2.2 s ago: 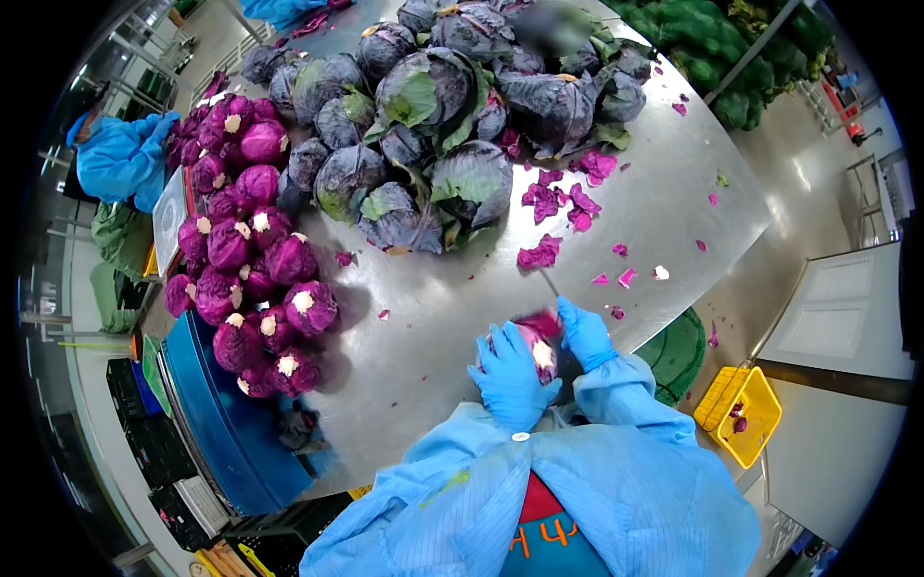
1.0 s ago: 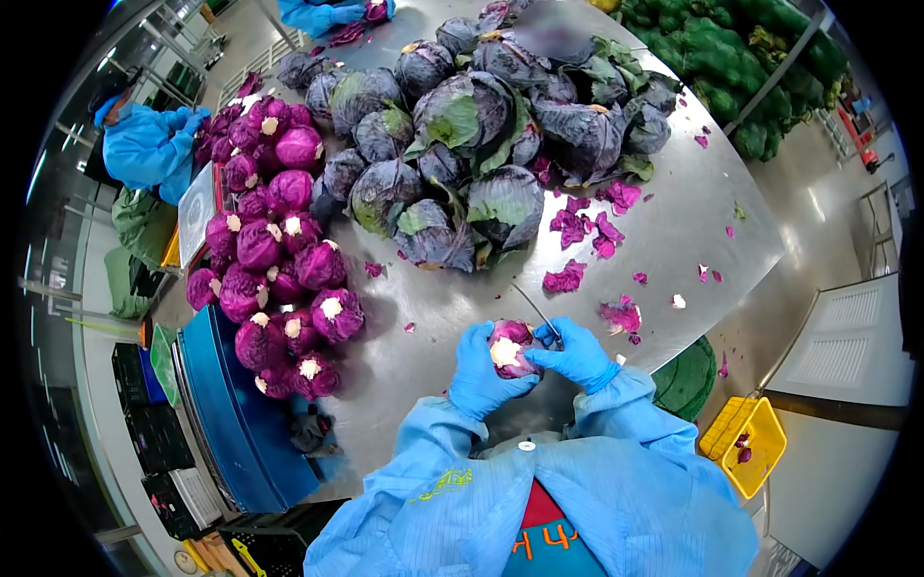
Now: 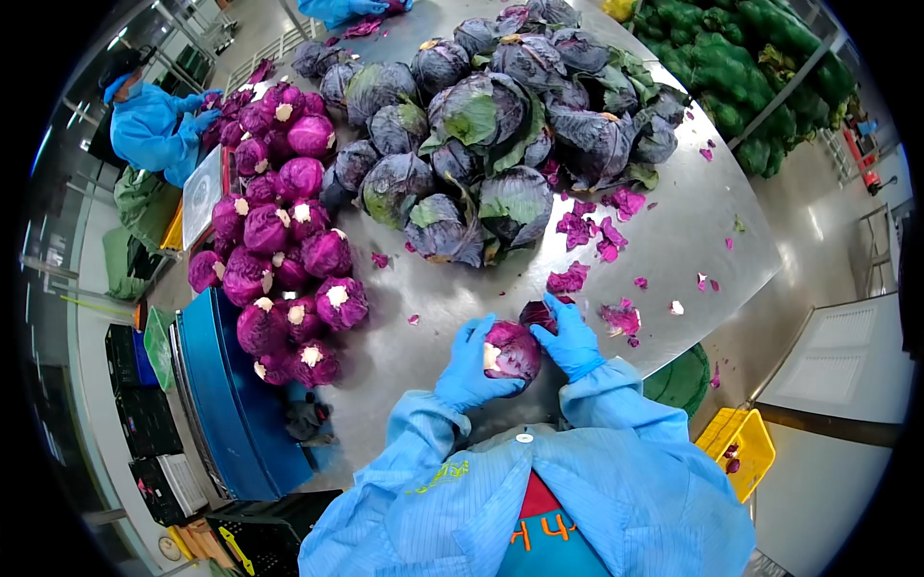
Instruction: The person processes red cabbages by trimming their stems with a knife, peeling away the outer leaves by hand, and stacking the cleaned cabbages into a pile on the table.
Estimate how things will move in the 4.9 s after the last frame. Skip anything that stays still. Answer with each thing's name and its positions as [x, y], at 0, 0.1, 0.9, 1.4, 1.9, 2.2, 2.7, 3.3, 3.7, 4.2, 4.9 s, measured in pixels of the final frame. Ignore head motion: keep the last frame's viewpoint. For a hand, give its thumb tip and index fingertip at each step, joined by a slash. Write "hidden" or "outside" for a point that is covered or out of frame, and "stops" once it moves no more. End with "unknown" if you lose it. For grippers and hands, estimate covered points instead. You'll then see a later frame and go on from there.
red cabbage: [510, 353] [494, 356] [518, 340] [530, 337] [537, 326] [532, 335] [525, 337] [529, 334] stops
trimming knife: [539, 310] [538, 310] [542, 319] [545, 325] [572, 295] [585, 279] [539, 328] hidden hidden hidden hidden
dark purple cabbage leaf: [537, 314] [563, 316] [641, 313] stops
left hand: [518, 384]/[487, 321] [504, 374]/[465, 321] [534, 354]/[494, 290] [545, 369]/[504, 309] [558, 354]/[507, 297] [549, 360]/[504, 301] [538, 367]/[496, 308] [548, 362]/[495, 310] [549, 365]/[499, 306] [548, 366]/[506, 309] [552, 359]/[507, 308]
right hand: [534, 330]/[550, 296] [541, 341]/[547, 309] [553, 333]/[551, 316] [552, 348]/[562, 320] [555, 318]/[551, 300] [594, 282]/[580, 294] [553, 339]/[560, 345] [553, 326]/[564, 333] [548, 325]/[542, 302] [549, 328]/[537, 307] [547, 319]/[538, 306]

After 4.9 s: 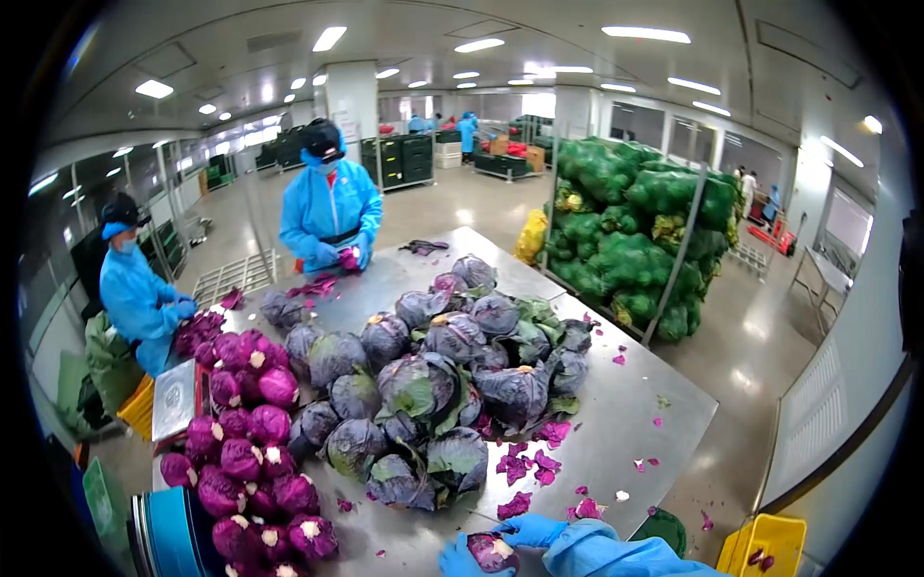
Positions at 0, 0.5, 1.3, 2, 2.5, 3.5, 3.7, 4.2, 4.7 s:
red cabbage: [491, 552] [486, 560] [470, 555] [466, 560] [467, 570] outside outside [468, 571] [480, 576]
narrow purple cabbage leaf: hidden hidden hidden hidden hidden [486, 550] [529, 553] [556, 530] [556, 530]
left hand: [510, 564]/[462, 535] [506, 570]/[464, 539] [493, 572]/[451, 539] [485, 573]/[446, 540] [486, 565]/[450, 543] outside/[461, 558] outside/[449, 565] outside/[456, 561] outside/[455, 561]
right hand: [500, 538]/[491, 531] [520, 538]/[521, 536] [473, 555]/[468, 531] [479, 558]/[478, 547] [482, 557]/[480, 550] [493, 550]/[499, 548] [546, 540]/[550, 541] [475, 570]/[483, 557] [492, 560]/[496, 559]

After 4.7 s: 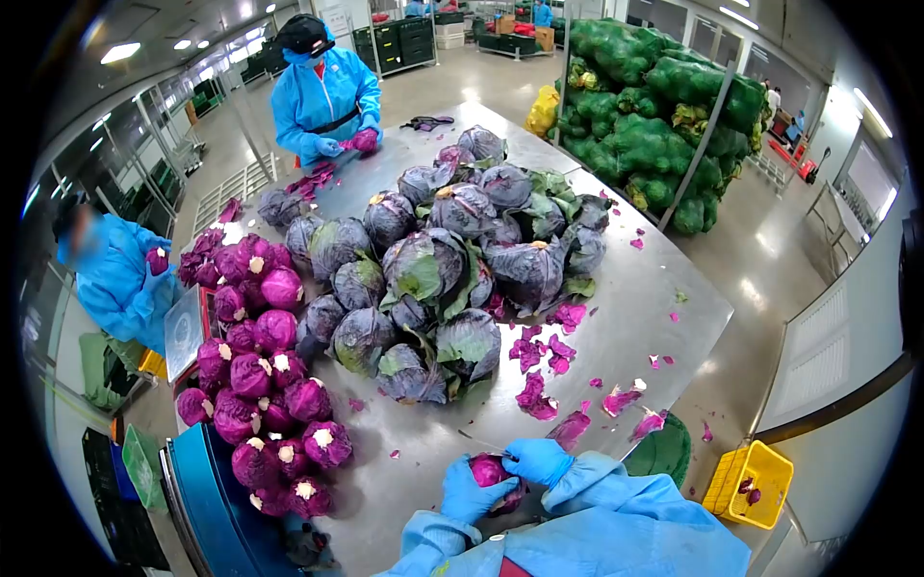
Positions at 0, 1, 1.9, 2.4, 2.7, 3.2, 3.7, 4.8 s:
red cabbage: [492, 479] [479, 473] [496, 441] [497, 443] [495, 442] [503, 437] [488, 435] [484, 435]
trimming knife: [488, 446] [528, 458] [505, 434] [494, 424] [510, 418] [491, 416] hidden hidden
left hand: [512, 484]/[468, 461] [482, 485]/[445, 454] [513, 455]/[467, 422] [515, 450]/[475, 423] [517, 451]/[471, 424] [525, 453]/[473, 421] [511, 453]/[462, 415] [504, 458]/[450, 419]
right hand: [504, 462]/[509, 460] [516, 466]/[513, 460] [517, 445]/[534, 446] [508, 431]/[522, 441] [514, 425]/[524, 436] [504, 433]/[506, 425] [579, 381]/[586, 376] [500, 408]/[512, 426]

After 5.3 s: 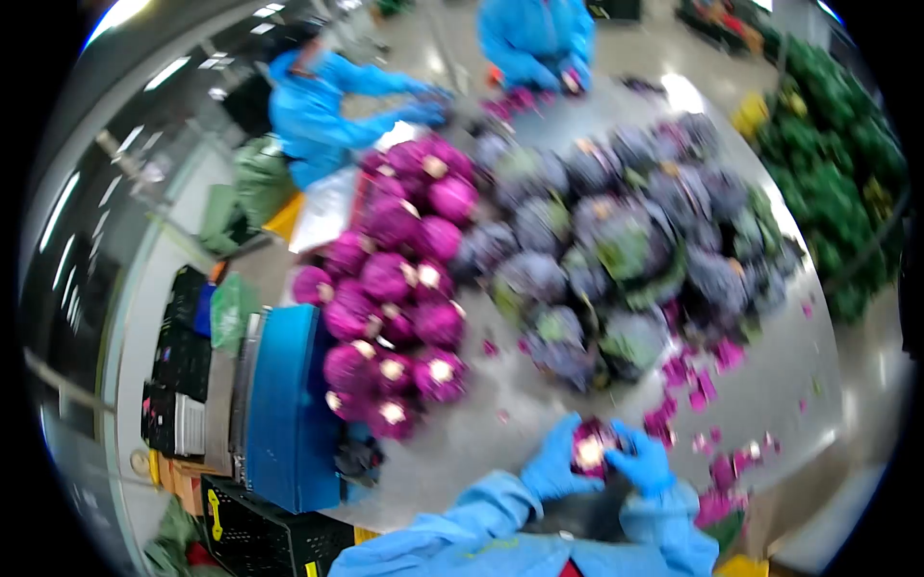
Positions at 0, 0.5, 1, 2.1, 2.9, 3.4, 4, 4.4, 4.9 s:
red cabbage: [592, 449] [592, 465] [578, 463] [578, 464] [579, 462] [585, 466] stops
curled purple cabbage leaf: hidden [637, 438] [679, 493] hidden hidden hidden hidden hidden hidden
left hand: [595, 480]/[575, 420] [590, 495]/[584, 432] [578, 499]/[557, 438] [566, 501]/[561, 429] [564, 499]/[565, 425] [574, 503]/[574, 432] [584, 501]/[585, 433] [583, 500]/[582, 429] [575, 506]/[586, 431]
right hand: [605, 456]/[617, 425] [639, 440]/[649, 444] [690, 468]/[709, 460] [600, 490]/[604, 462] [591, 489]/[596, 455] [595, 487]/[602, 463] [599, 487]/[607, 466] [609, 488]/[614, 466] [601, 492]/[610, 472]

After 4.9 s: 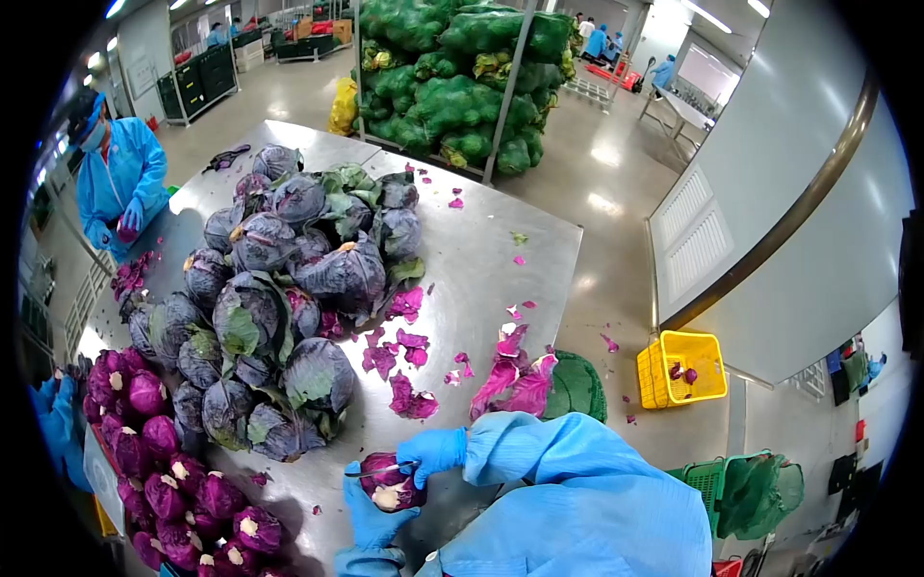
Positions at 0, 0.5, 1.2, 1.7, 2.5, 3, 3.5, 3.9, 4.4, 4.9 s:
trimming knife: [380, 470] [398, 468] [424, 464] [422, 456] [420, 444] [439, 420] [418, 448] [428, 402] [502, 270] [445, 359]
large purple cabbage leaf: hidden hidden hidden hidden hidden hidden hidden [416, 419] [436, 366] [557, 351]
left hand: [419, 514]/[353, 468] [422, 503]/[364, 466] [429, 489]/[360, 464] [429, 484]/[353, 463] [436, 479]/[367, 455] [428, 479]/[355, 461] [430, 490]/[355, 482] [421, 516]/[354, 492] [425, 487]/[358, 480] [407, 510]/[347, 473]
right hand: [420, 487]/[408, 470] [429, 487]/[424, 475] [424, 478]/[418, 461] [436, 458]/[434, 441] [427, 465]/[431, 454] [443, 464]/[442, 460] [425, 478]/[433, 469] [435, 415]/[440, 407] [497, 300]/[476, 293] [574, 336]/[571, 318]

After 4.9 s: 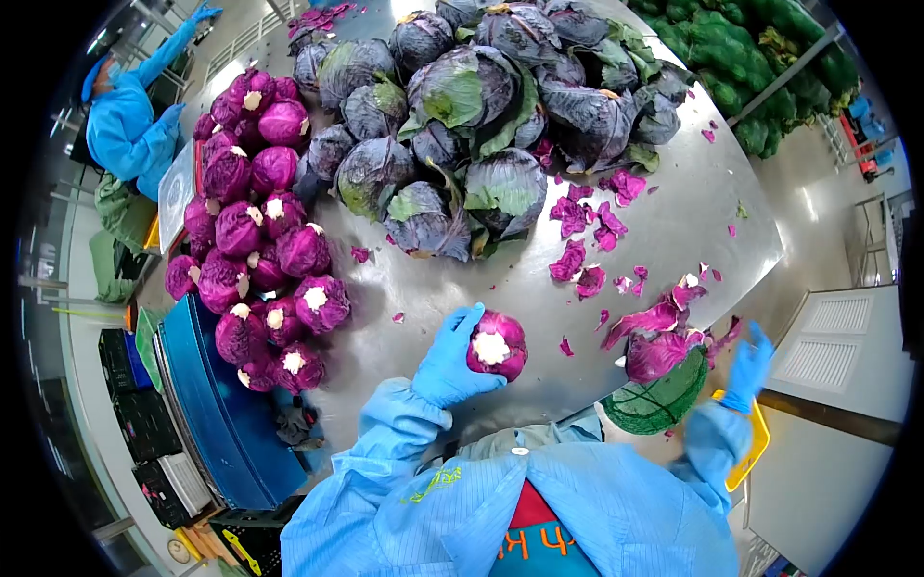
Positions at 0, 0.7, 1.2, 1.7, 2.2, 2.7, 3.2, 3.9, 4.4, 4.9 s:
red cabbage: [494, 348] [489, 338] [503, 334] [500, 327] [504, 323] [508, 330] [494, 342] [482, 343] [489, 339] [493, 342]
trimming knife: [665, 271] [517, 314] [509, 321] [502, 327] [495, 306] [537, 305] [507, 285] [681, 301] [500, 299] [493, 304]
left hand: [502, 382]/[473, 307] [519, 367]/[452, 319] [531, 366]/[477, 306] [523, 362]/[471, 302] [531, 350]/[469, 297] [538, 359]/[479, 302] [540, 342]/[521, 317] [501, 356]/[458, 311] [502, 373]/[479, 302] [500, 378]/[487, 311]
right hand: [745, 342]/[753, 325] [505, 345]/[522, 339] [558, 307]/[560, 320] [523, 339]/[532, 345] [514, 327]/[536, 334] [522, 333]/[541, 322] [527, 332]/[535, 318] [679, 329]/[686, 309] [511, 329]/[503, 311] [514, 348]/[515, 324]

